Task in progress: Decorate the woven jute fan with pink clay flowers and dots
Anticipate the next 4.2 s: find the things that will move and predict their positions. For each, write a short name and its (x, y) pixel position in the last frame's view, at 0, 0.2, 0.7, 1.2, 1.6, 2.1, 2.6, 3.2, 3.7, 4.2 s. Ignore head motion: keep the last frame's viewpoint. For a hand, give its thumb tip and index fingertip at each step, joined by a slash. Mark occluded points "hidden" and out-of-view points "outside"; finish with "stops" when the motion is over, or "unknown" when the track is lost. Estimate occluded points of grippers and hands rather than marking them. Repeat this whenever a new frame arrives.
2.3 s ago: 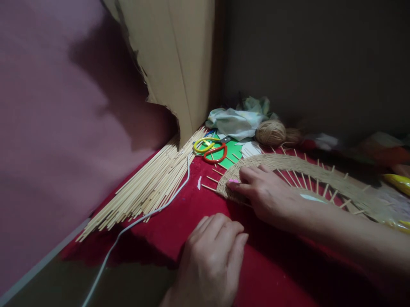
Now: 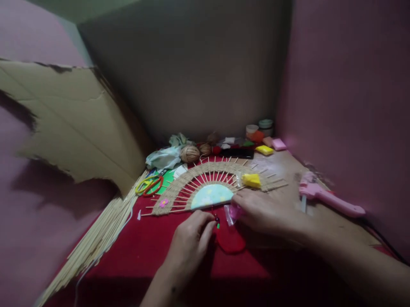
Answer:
plastic bag of pink clay: (234, 211) (236, 204) (237, 196) (227, 195) (224, 195) (230, 195) (230, 200) (230, 205) (230, 214) (231, 218)
left hand: (212, 222)/(217, 227) (225, 211)/(230, 214) (231, 194)/(230, 198) (223, 192)/(221, 198) (216, 189)/(215, 197) (211, 191)/(212, 191) (216, 198)/(219, 198) (216, 201)/(216, 206) (203, 184)/(205, 187) (204, 185)/(207, 182)
right hand: (239, 211)/(239, 213) (242, 202)/(240, 201) (244, 199)/(242, 196) (230, 196)/(229, 196) (223, 193)/(220, 194) (220, 190)/(222, 189) (224, 195)/(223, 193) (223, 199)/(220, 198) (228, 208)/(222, 209) (228, 212)/(221, 210)

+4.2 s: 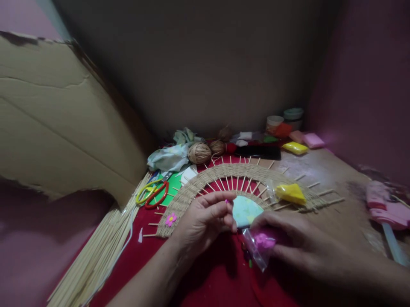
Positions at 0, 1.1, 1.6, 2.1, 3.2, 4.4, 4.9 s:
plastic bag of pink clay: (263, 244) (270, 226) (272, 226) (271, 227) (270, 227) (267, 228) (267, 234)
left hand: (231, 206)/(233, 199) (223, 199)/(221, 195) (233, 213)/(236, 207) (229, 202)/(234, 202) (229, 208)/(231, 205) (255, 232)/(263, 229) (252, 235)/(253, 241)
right hand: (268, 245)/(258, 243) (266, 231)/(259, 220) (264, 227)/(259, 215) (264, 227)/(258, 216) (266, 231)/(259, 217) (259, 230)/(258, 230) (259, 240)/(257, 235)

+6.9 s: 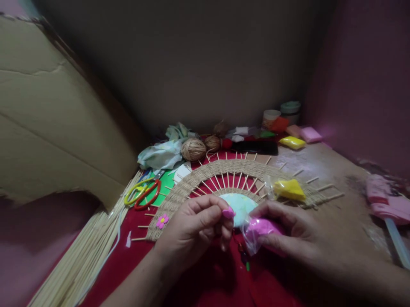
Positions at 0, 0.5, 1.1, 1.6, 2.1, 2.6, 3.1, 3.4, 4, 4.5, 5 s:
small pink clay ball: (228, 212) (223, 206) hidden hidden (207, 199) (205, 198) (211, 204) (214, 208) (219, 214) hidden hidden
left hand: (223, 209)/(227, 218) (223, 205)/(224, 196) (226, 204)/(218, 202) (223, 206)/(221, 207) (213, 191)/(210, 198) (217, 201)/(207, 200) (219, 209)/(221, 210) (219, 214)/(220, 215) (217, 216)/(221, 211) (236, 229)/(240, 232) (251, 236)/(255, 233)
right hand: (256, 233)/(253, 230) (259, 235)/(253, 229) (264, 240)/(252, 224) (262, 239)/(251, 225) (262, 239)/(252, 226) (263, 239)/(253, 230) (257, 234)/(254, 232) (259, 234)/(253, 230) (258, 233)/(253, 231) (257, 234)/(253, 228) (255, 239)/(251, 235)

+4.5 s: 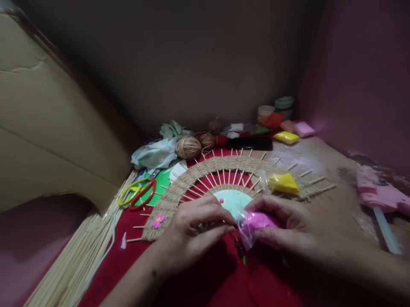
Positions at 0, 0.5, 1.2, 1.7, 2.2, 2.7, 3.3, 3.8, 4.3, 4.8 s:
small pink clay ball: hidden hidden hidden hidden (213, 197) (221, 200) (221, 210) (222, 213) (223, 216) (224, 219)
left hand: (231, 225)/(236, 228) (247, 231)/(250, 228) (241, 233)/(244, 241) (242, 232)/(242, 232) (219, 198)/(222, 201) (224, 203)/(230, 195) (223, 201)/(226, 207) (241, 225)/(241, 228) (239, 233)/(242, 233) (222, 218)/(221, 218)
right hand: (252, 228)/(248, 223) (251, 234)/(247, 230) (250, 237)/(249, 230) (249, 234)/(247, 229) (251, 231)/(249, 223) stops

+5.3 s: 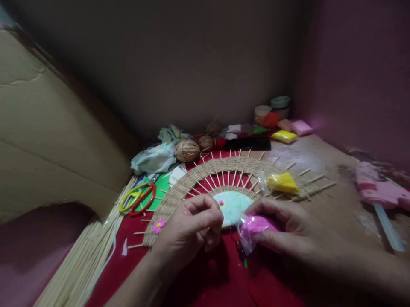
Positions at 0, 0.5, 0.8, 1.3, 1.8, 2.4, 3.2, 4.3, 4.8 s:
small pink clay ball: hidden hidden hidden (202, 206) (210, 210) hidden hidden hidden hidden
left hand: (222, 211)/(217, 219) (216, 207)/(226, 208) (205, 211)/(210, 215) (203, 200)/(209, 208) (212, 209)/(214, 206) (221, 208)/(230, 201) (228, 212)/(232, 211) (224, 212)/(229, 211) (243, 229)/(246, 224)

